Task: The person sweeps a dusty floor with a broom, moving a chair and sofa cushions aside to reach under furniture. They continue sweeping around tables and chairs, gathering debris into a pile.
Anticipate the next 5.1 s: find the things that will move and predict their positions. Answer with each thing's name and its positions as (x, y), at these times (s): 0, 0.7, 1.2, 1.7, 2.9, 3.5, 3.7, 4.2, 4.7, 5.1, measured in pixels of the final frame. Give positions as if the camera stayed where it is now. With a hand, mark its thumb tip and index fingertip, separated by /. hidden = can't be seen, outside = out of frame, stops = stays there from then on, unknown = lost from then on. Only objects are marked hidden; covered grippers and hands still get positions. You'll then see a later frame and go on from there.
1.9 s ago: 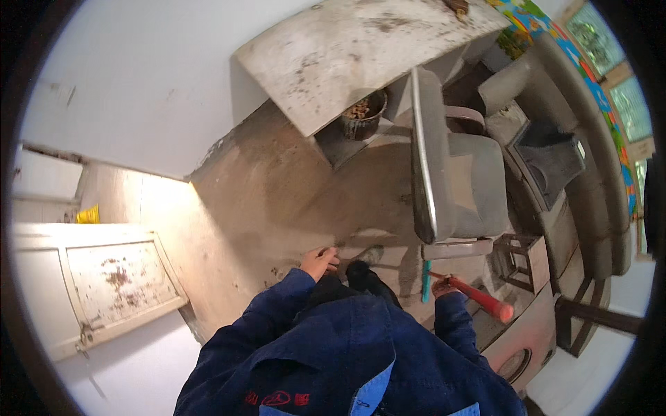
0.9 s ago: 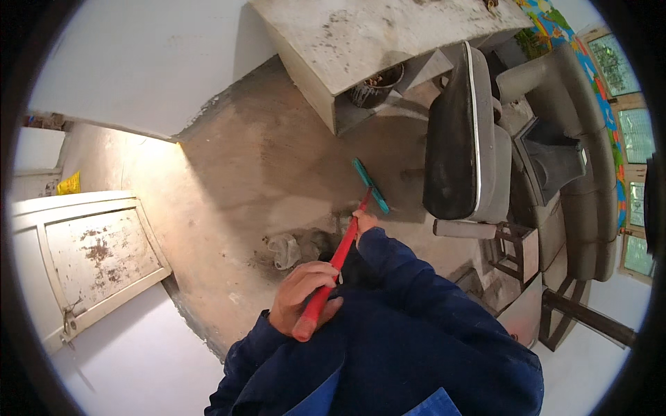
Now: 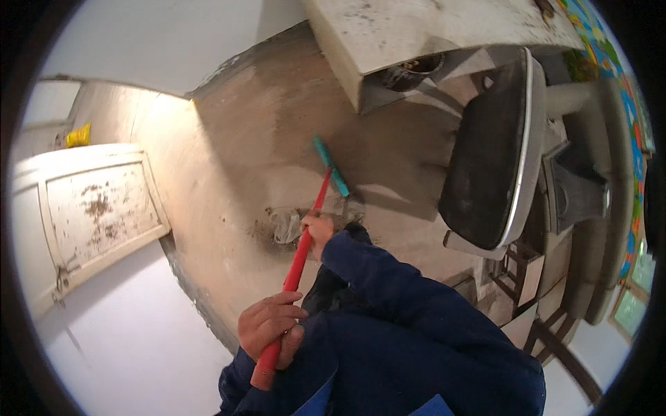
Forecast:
red-handled broom with teal head: (307, 239) (283, 285) (253, 277) (294, 206) (224, 140) (209, 79) (231, 53) (198, 41) (199, 46) (220, 54)
left hand: (300, 324)/(294, 325) (260, 340)/(262, 344) (244, 360)/(245, 360) (260, 263)/(261, 262) (153, 202)/(158, 205) (142, 79)/(143, 95) (158, 60)/(161, 64) (130, 35)/(129, 44) (112, 84)/(113, 91) (137, 98)/(140, 100)
right hand: (303, 219)/(305, 221) (289, 264)/(291, 264) (260, 244)/(261, 248) (304, 185)/(306, 187) (251, 134)/(252, 138) (230, 98)/(230, 100) (257, 67)/(255, 70) (225, 65)/(223, 66) (214, 54)/(210, 56) (231, 54)/(228, 55)

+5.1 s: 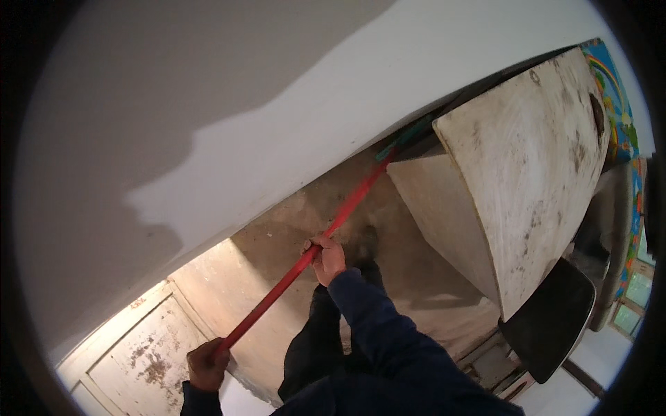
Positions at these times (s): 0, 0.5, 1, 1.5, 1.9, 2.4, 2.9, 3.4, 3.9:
red-handled broom with teal head: (312, 252) (320, 228) (290, 274) (289, 272) (307, 278) (266, 318) (316, 326) (253, 360) (279, 372)
left hand: (224, 351)/(223, 344) (230, 330)/(225, 319) (168, 402)/(170, 384) (179, 370)/(193, 358) (196, 378)/(212, 371) outside/(214, 413) outside outside outside
right hand: (315, 234)/(311, 236) (325, 209)/(321, 216) (285, 244)/(280, 252) (295, 237)/(297, 241) (314, 241)/(315, 246) (259, 293)/(265, 295) (310, 286)/(310, 293) (247, 329)/(252, 336) (281, 327)/(283, 334)

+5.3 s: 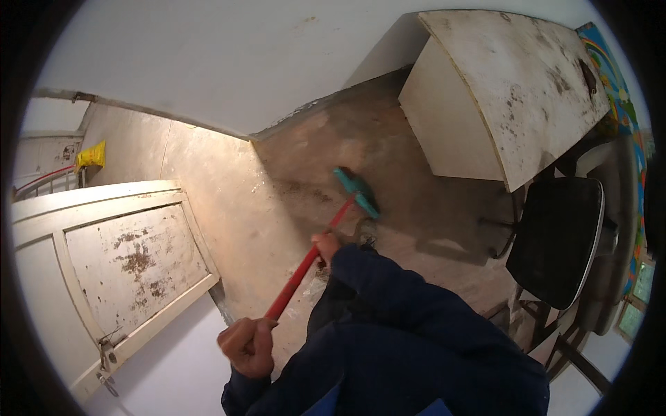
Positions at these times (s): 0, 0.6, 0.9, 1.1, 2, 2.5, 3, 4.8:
red-handled broom with teal head: (313, 254) (282, 228) (296, 184) (256, 202) (248, 242) (327, 317) (388, 346) (455, 340)
left hand: (267, 324)/(273, 328) (232, 311)/(235, 312) (241, 249)/(247, 249) (210, 272)/(220, 271) (252, 315)/(254, 316) (374, 396)/(369, 396) (441, 408)/(437, 408) (568, 273)/(571, 271)
right hand: (313, 237)/(315, 244) (294, 202)/(296, 207) (307, 167)/(308, 171) (268, 191)/(270, 197) (263, 223)/(267, 222) (317, 274)/(321, 271) (367, 304)/(369, 299) (468, 333)/(466, 335)

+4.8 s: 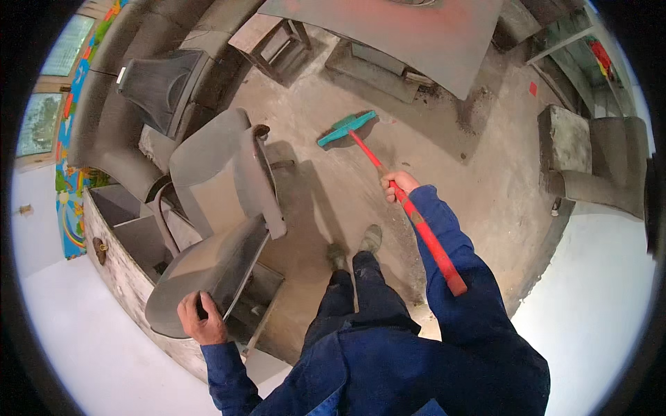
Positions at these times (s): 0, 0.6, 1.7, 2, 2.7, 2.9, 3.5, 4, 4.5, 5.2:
red-handled broom with teal head: (401, 196) (435, 229) (384, 262) (379, 272) (441, 350) (447, 327) (432, 224) (439, 185) (483, 209) (479, 140)
gray office chair with black back: (216, 218) (216, 218) (214, 229) (217, 226) (220, 202) (221, 199) (217, 149) stops
left hand: (203, 296)/(197, 292) (197, 297)/(194, 295) (225, 286)/(218, 283) (223, 286)/(217, 283) (225, 269)/(218, 264) (231, 271)/(224, 266) (307, 265)/(305, 260) (314, 206)/(312, 203) (351, 134)/(348, 132) (412, 142)/(407, 140)
right hand: (383, 178)/(386, 181) (421, 216)/(420, 216) (371, 253)/(366, 249) (362, 261)/(362, 261) (433, 340)/(434, 339) (442, 324)/(441, 318) (423, 218)/(419, 212) (427, 170)/(425, 169) (479, 190)/(477, 193) (480, 125)/(473, 117)

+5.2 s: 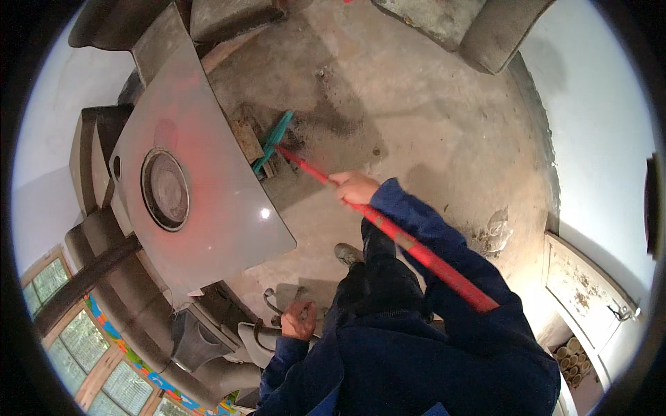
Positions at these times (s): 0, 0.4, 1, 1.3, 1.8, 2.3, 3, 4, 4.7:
red-handled broom with teal head: (352, 200) (361, 177) (352, 156) (366, 152) (347, 127) (348, 140) (343, 140) (335, 143) (338, 154)
small wooden block: (267, 168) (267, 168) (267, 168) (267, 168) (267, 168) (266, 160) (254, 203) (263, 201) (263, 201)
left hand: (312, 306)/(310, 303) (311, 293)/(307, 289) (327, 293)/(324, 291) (329, 281)/(326, 280) (300, 216)/(300, 217) (277, 166)/(264, 172) (262, 201)/(258, 204) (313, 205)/(304, 199) (316, 200)/(307, 193)
right hand: (336, 194)/(326, 183) (346, 171)/(338, 161) (332, 148)/(334, 149) (355, 151)/(346, 145) (370, 125)/(349, 120) (356, 136)/(353, 135) (344, 133)/(339, 134) (319, 145)/(316, 147) (326, 154)/(322, 156)

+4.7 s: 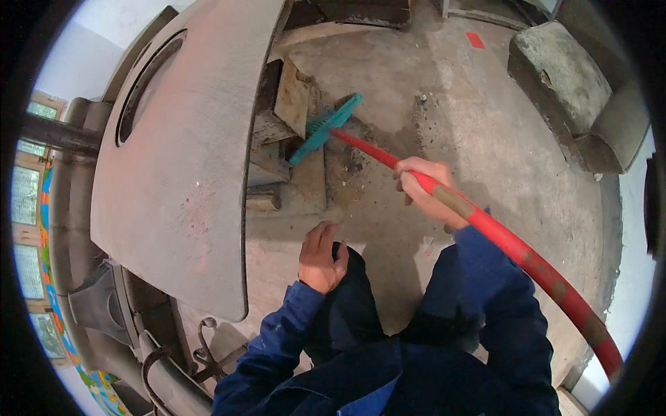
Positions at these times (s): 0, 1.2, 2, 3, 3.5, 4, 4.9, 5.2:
red-handled broom with teal head: (427, 183) (411, 188) (446, 185) (451, 171) (483, 182) (440, 177) (490, 162) (471, 114)
right hand: (407, 174)/(398, 174) (385, 175)/(379, 172) (421, 183)/(414, 183) (407, 153)/(399, 175) (472, 147)/(456, 184) (410, 147)/(407, 180) (494, 123)/(483, 165) (451, 84)/(441, 102)

